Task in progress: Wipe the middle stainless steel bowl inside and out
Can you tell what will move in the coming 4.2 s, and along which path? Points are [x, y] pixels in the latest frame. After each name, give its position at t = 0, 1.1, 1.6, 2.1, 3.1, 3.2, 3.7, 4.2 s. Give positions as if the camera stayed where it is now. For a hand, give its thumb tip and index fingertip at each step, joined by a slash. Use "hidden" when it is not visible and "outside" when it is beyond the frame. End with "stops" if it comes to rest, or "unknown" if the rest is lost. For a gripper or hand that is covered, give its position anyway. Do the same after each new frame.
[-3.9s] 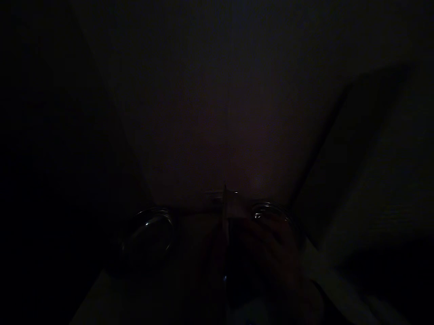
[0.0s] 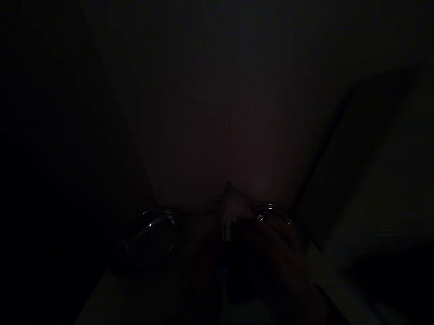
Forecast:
stainless steel bowl: [236, 227] [237, 229] [239, 228] [241, 228] [245, 235] [245, 236] [246, 237] [239, 234]
dark wiping cloth: [243, 257] [241, 263] [242, 264] [238, 267] [243, 261] [248, 258] [250, 256] [243, 262]
left hand: [213, 238]/[218, 221] [219, 234]/[225, 221] [214, 259]/[221, 240] [219, 252]/[224, 233] unknown
right hand: [252, 250]/[242, 232] [250, 254]/[238, 241] [244, 262]/[230, 255] [244, 264]/[227, 260] [248, 252]/[235, 240] [249, 248]/[238, 233] [251, 246]/[239, 229] [250, 252]/[238, 237]

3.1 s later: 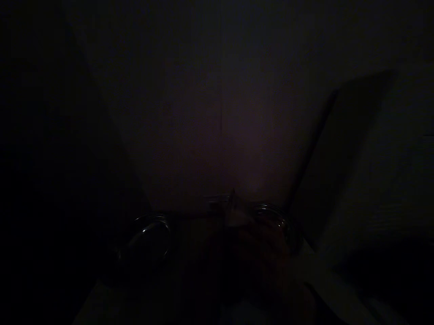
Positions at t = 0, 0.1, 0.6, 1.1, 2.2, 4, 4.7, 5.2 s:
stainless steel bowl: [240, 236] [241, 237] [241, 238] [235, 235] [232, 235] [218, 224] [225, 222] [227, 224]
dark wiping cloth: [239, 262] [243, 259] [246, 256] [239, 262] [242, 260] [235, 265] [231, 272] [231, 271]
right hand: [244, 252]/[231, 242] [245, 249]/[233, 234] [246, 246]/[234, 230] [246, 252]/[233, 238] [247, 249]/[235, 234] [239, 265]/[225, 250] [239, 280]/[221, 263] [246, 269]/[224, 259]

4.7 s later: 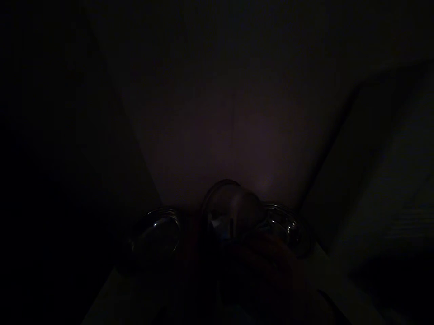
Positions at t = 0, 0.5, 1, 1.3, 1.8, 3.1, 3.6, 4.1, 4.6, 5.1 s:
stainless steel bowl: [233, 221] [235, 223] [237, 225] [239, 230] [226, 224] [235, 228] [238, 230] [231, 229] [237, 230] [242, 230]
dark wiping cloth: [239, 271] [238, 270] [239, 269] [263, 244] [274, 242] [252, 248] [246, 249] [251, 261] [248, 260] [247, 260]
right hand: [247, 280]/[229, 262] [254, 269]/[232, 258] [249, 268]/[235, 256] [268, 231]/[255, 213] [276, 209]/[279, 210] [251, 253]/[237, 234] [252, 250]/[238, 231] [252, 257]/[238, 239] [245, 259]/[231, 249] [243, 253]/[229, 241]

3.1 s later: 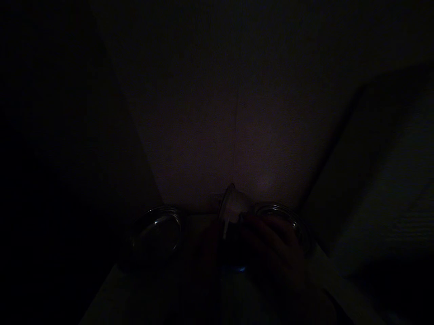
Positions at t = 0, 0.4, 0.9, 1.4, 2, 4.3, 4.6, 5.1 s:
stainless steel bowl: [237, 227] [240, 230] [233, 228] [238, 229] [243, 230] [243, 242] [249, 250] [249, 249]
dark wiping cloth: [253, 247] [247, 248] [252, 260] [249, 259] [248, 260] [242, 265] [265, 258] [255, 255]
right hand: [252, 253]/[238, 234] [253, 250]/[239, 230] [253, 256]/[239, 238] [246, 259]/[232, 248] [244, 252]/[230, 240] [234, 260]/[224, 249] [259, 228]/[247, 216] [250, 247]/[238, 232]

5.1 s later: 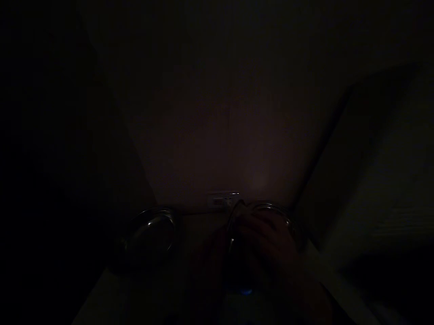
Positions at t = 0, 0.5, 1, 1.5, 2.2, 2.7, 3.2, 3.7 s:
stainless steel bowl: [244, 246] [238, 238] [243, 245] [239, 237] [242, 245] [230, 231] [228, 229] [236, 237]
dark wiping cloth: [251, 252] [241, 262] [261, 253] [241, 258] [260, 254] [239, 261] [239, 267] [243, 262]
left hand: [224, 231]/[230, 228] [220, 233]/[222, 221] [223, 234]/[224, 221] [223, 227]/[224, 216] [219, 232]/[220, 221] [208, 226]/[211, 213] [209, 226]/[213, 212] [218, 228]/[219, 216]
right hand: [246, 244]/[233, 230] [237, 259]/[224, 248] [257, 226]/[245, 213] [237, 256]/[228, 244] [255, 228]/[242, 215] [234, 262]/[224, 240] [232, 268]/[224, 245] [242, 255]/[230, 241]

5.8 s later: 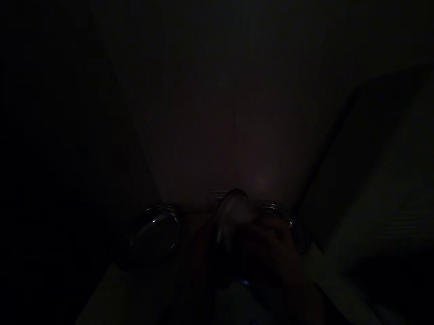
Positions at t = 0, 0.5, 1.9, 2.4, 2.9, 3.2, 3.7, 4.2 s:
stainless steel bowl: [235, 236] [229, 231] [240, 232] [238, 233] [241, 235] [243, 237] [245, 236] [252, 243]
dark wiping cloth: [252, 258] [250, 257] [247, 253] [243, 257] [250, 256] [246, 253] [249, 256] [262, 255]
left hand: [209, 219]/[213, 211] [204, 215]/[209, 206] [225, 229]/[226, 218] [227, 234]/[226, 220] unknown
right hand: [249, 250]/[237, 238] [247, 255]/[235, 241] [247, 247]/[236, 234] [244, 249]/[234, 236] [247, 246]/[236, 234] [249, 246]/[236, 229] [245, 249]/[233, 234] [253, 232]/[241, 218]

